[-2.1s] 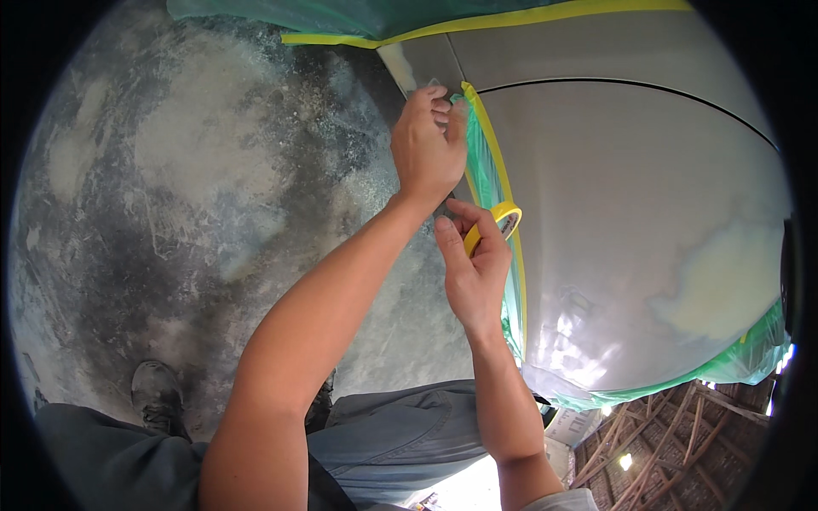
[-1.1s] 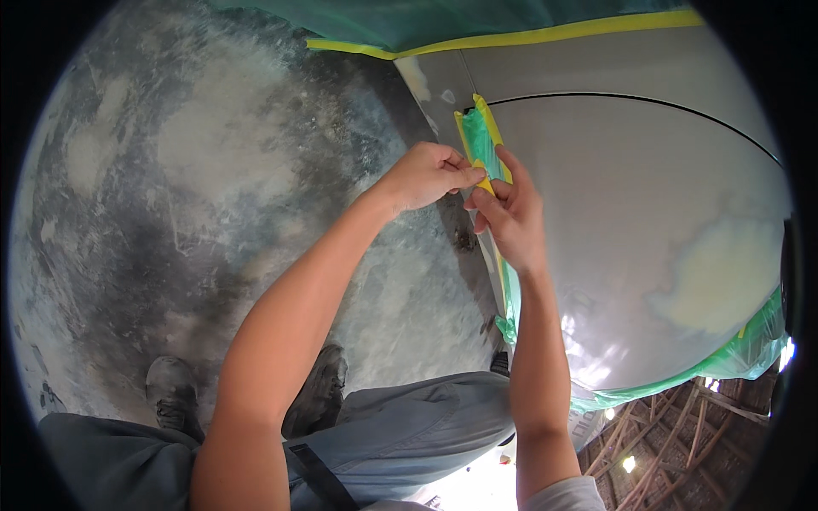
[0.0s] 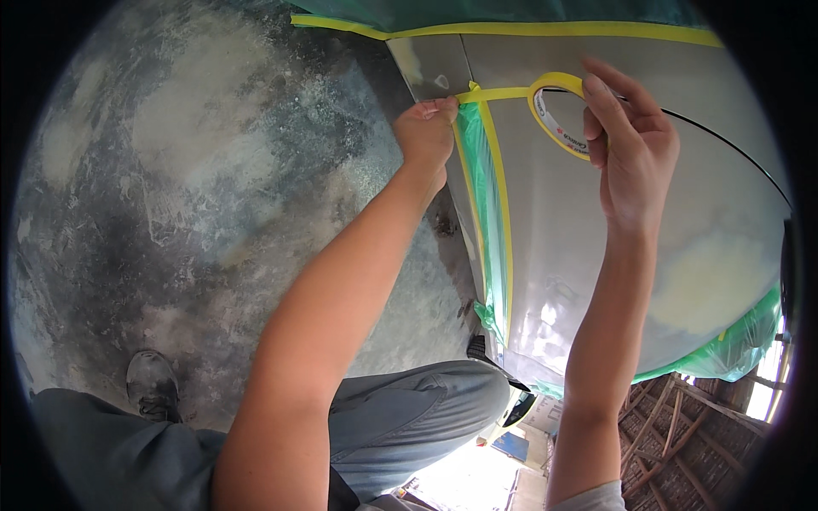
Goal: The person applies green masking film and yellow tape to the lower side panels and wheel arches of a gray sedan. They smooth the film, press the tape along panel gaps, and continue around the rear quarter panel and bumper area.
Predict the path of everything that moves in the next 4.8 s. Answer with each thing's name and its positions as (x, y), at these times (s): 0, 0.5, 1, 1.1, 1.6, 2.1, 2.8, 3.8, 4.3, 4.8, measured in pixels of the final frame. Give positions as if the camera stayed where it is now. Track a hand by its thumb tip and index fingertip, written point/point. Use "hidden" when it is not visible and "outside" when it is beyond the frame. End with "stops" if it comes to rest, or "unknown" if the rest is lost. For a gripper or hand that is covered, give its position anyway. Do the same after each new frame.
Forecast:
yellow masking tape roll: (564, 116) (570, 121) (561, 139) (558, 137) (455, 293) (492, 254) (445, 414) (406, 418) (462, 432) (476, 427)
green masking film roll with yellow taped end: hidden hidden hidden hidden hidden hidden (481, 433) (425, 414) (483, 428) (497, 423)
left hand: (457, 97)/(453, 107) (460, 92)/(454, 119) (479, 93)/(457, 110) (479, 92)/(454, 108) (449, 89)/(445, 122) (446, 161)/(445, 205) (453, 365)/(446, 354) (496, 385)/(498, 372) (494, 411)/(496, 405) (484, 414)/(483, 411)
right hand: (589, 80)/(583, 64) (595, 88)/(588, 78) (573, 118)/(572, 106) (567, 127)/(568, 109) (454, 308)/(456, 292) (510, 262)/(506, 245) (448, 423)/(435, 402) (410, 400)/(413, 405) (474, 417)/(471, 417) (480, 414)/(478, 416)

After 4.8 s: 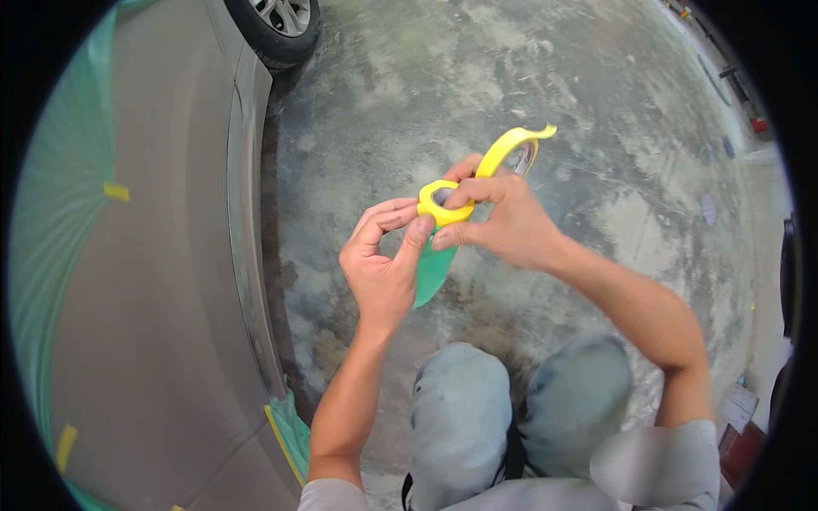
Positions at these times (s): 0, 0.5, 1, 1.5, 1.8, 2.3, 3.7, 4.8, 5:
yellow masking tape roll: (509, 158) (405, 96) (348, 88) outside hidden hidden hidden hidden hidden
green masking film roll with yellow taped end: (437, 233) (388, 112) (340, 102) outside hidden hidden hidden hidden hidden
left hand: (427, 218)/(417, 205) (351, 126)/(347, 134) (293, 128)/(295, 135) outside/(307, 2) unknown
right hand: (438, 245)/(448, 215) (366, 142)/(380, 133) (311, 128)/(326, 125) outside unknown

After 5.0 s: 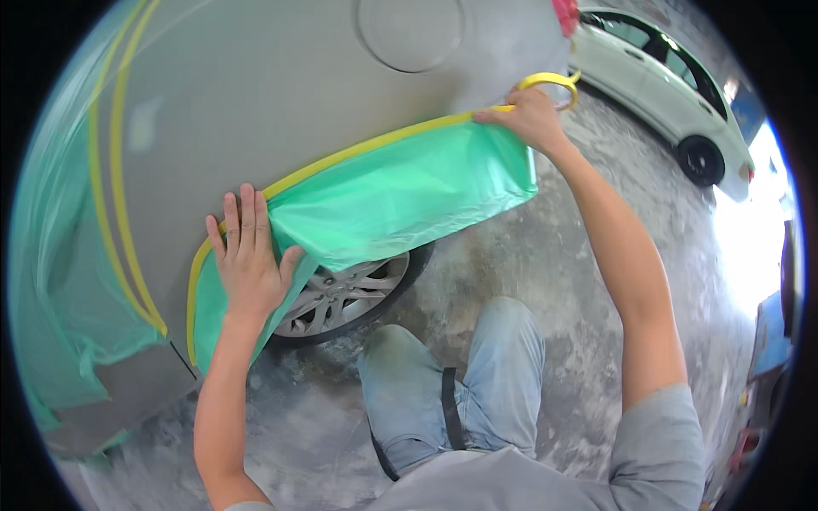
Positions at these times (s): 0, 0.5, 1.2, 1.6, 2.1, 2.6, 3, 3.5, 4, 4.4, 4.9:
yellow masking tape roll: (547, 92) (519, 146) (485, 217) (481, 228) (511, 235) (582, 250) (606, 266) (612, 252) (522, 164) (514, 160) (470, 262)
green masking film roll with yellow taped end: (519, 146) (473, 184) (451, 225) (454, 226) (475, 242) (540, 255) (576, 269) stops
green plastic film sheet with yellow tape edge: (377, 204) (354, 187) (384, 190) (379, 190) (401, 200) (389, 194) (428, 186) (412, 187) (409, 184) (394, 184) (385, 217)
left hand: (299, 241)/(256, 190) (457, 194)/(459, 140) (469, 224)/(476, 202) (466, 217)/(468, 207) (481, 220)/(478, 219) (474, 212)/(473, 209) (497, 238)/(498, 227) (457, 231)/(435, 222) (485, 211)/(478, 210) (450, 213)/(452, 220) (368, 279)/(362, 269)
right hand: (472, 121)/(509, 117) (468, 157)/(491, 155) (464, 204)/(462, 213) (467, 206)/(461, 219) (492, 215)/(489, 230) (552, 234)/(555, 244) (579, 258)/(588, 265) (584, 248)/(592, 254) (487, 175)/(488, 167) (479, 175)/(480, 170) (468, 290)/(468, 284)

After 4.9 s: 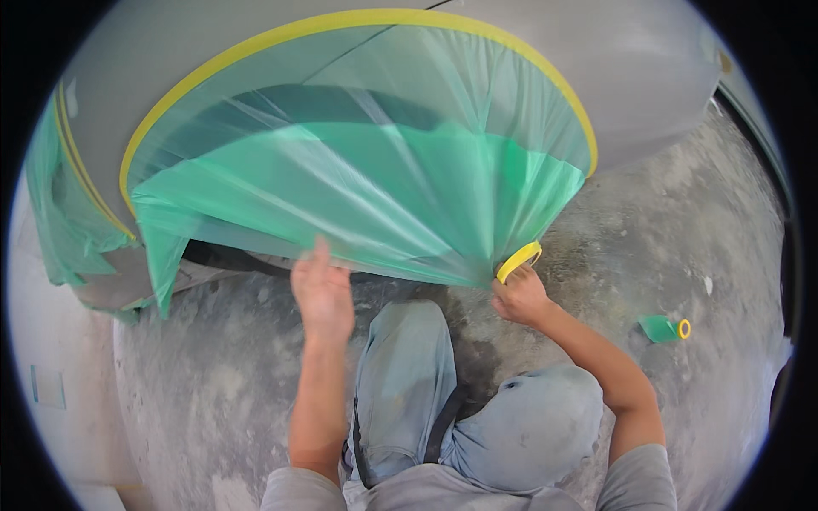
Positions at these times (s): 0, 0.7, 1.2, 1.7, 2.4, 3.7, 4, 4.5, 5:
yellow masking tape roll: (519, 262) (504, 246) (528, 255) (552, 265) (297, 292) (304, 283) (312, 276) (318, 304) (433, 296)
green plastic film sheet with yellow tape edge: (351, 160) (368, 198) (388, 192) (322, 208) (260, 212) stops
left hand: (308, 243)/(322, 225) (276, 304)/(279, 307) (290, 280)/(295, 280) (282, 263)/(294, 253) (289, 289)/(302, 286) (297, 215)/(302, 211) (292, 236)/(297, 234) (307, 279)/(304, 277) (427, 320)/(427, 293)
right hand: (500, 298)/(502, 291) (497, 273)/(497, 270) (471, 230)/(478, 216) (520, 274)/(528, 272) (300, 307)/(296, 277) (299, 287)/(310, 276) (306, 266)/(313, 271) (315, 292)/(317, 292) (436, 281)/(435, 282)

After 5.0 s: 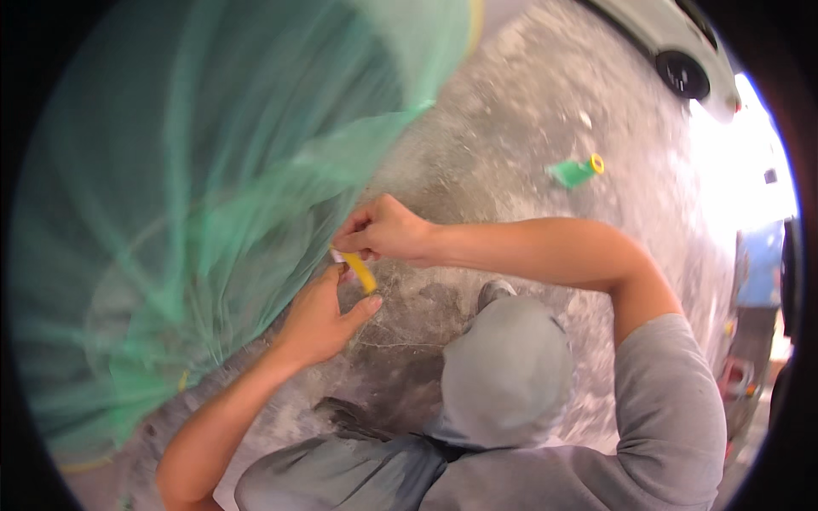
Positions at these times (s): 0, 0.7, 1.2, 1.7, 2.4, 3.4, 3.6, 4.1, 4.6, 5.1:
yellow masking tape roll: (354, 270) (387, 233) (335, 258) (340, 251) (340, 274) (601, 184) (595, 164) (615, 77) (604, 1) outside
green masking film roll with yellow taped end: (579, 170) (579, 170) (579, 170) (579, 170) (579, 170) (579, 170) (561, 154) (573, 58) outside outside
left hand: (371, 300)/(345, 271) (414, 268)/(411, 252) (363, 285)/(355, 271) (356, 277)/(349, 262) (324, 244)/(339, 211) (336, 261)/(339, 225) (380, 212)/(367, 188) (591, 33)/(573, 24) outside outside
right hand: (346, 251)/(344, 253) (325, 121)/(325, 121) (237, 217)/(234, 217) (343, 190)/(344, 205) (332, 232)/(327, 247) (562, 162)/(583, 149) (568, 156)/(577, 143) (595, 58)/(591, 62) outside outside

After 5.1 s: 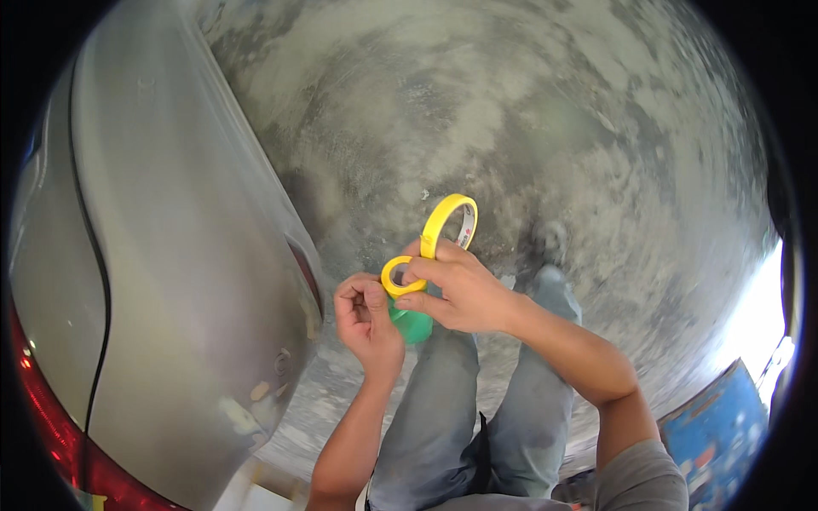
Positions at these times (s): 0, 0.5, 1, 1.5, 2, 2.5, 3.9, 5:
yellow masking tape roll: (450, 227) (394, 198) (361, 239) (361, 263) (373, 276) (374, 267) (338, 192) (328, 184)
green masking film roll with yellow taped end: (408, 298) (422, 266) (409, 262) (387, 261) (380, 271) (380, 268) (354, 232) (350, 234)
left hand: (378, 282)/(372, 276) (382, 269)/(385, 270) (372, 324)/(377, 320) (337, 349)/(334, 344) (331, 352)/(332, 350) (328, 350)/(328, 348) (339, 369)/(333, 353) (338, 367)/(328, 342)
right hand: (406, 304)/(407, 280) (412, 269)/(406, 252) (397, 297)/(393, 263) (366, 287)/(374, 254) (361, 293)/(364, 265) (363, 291)/(360, 264) (332, 271)/(336, 224) (339, 277)/(323, 237)

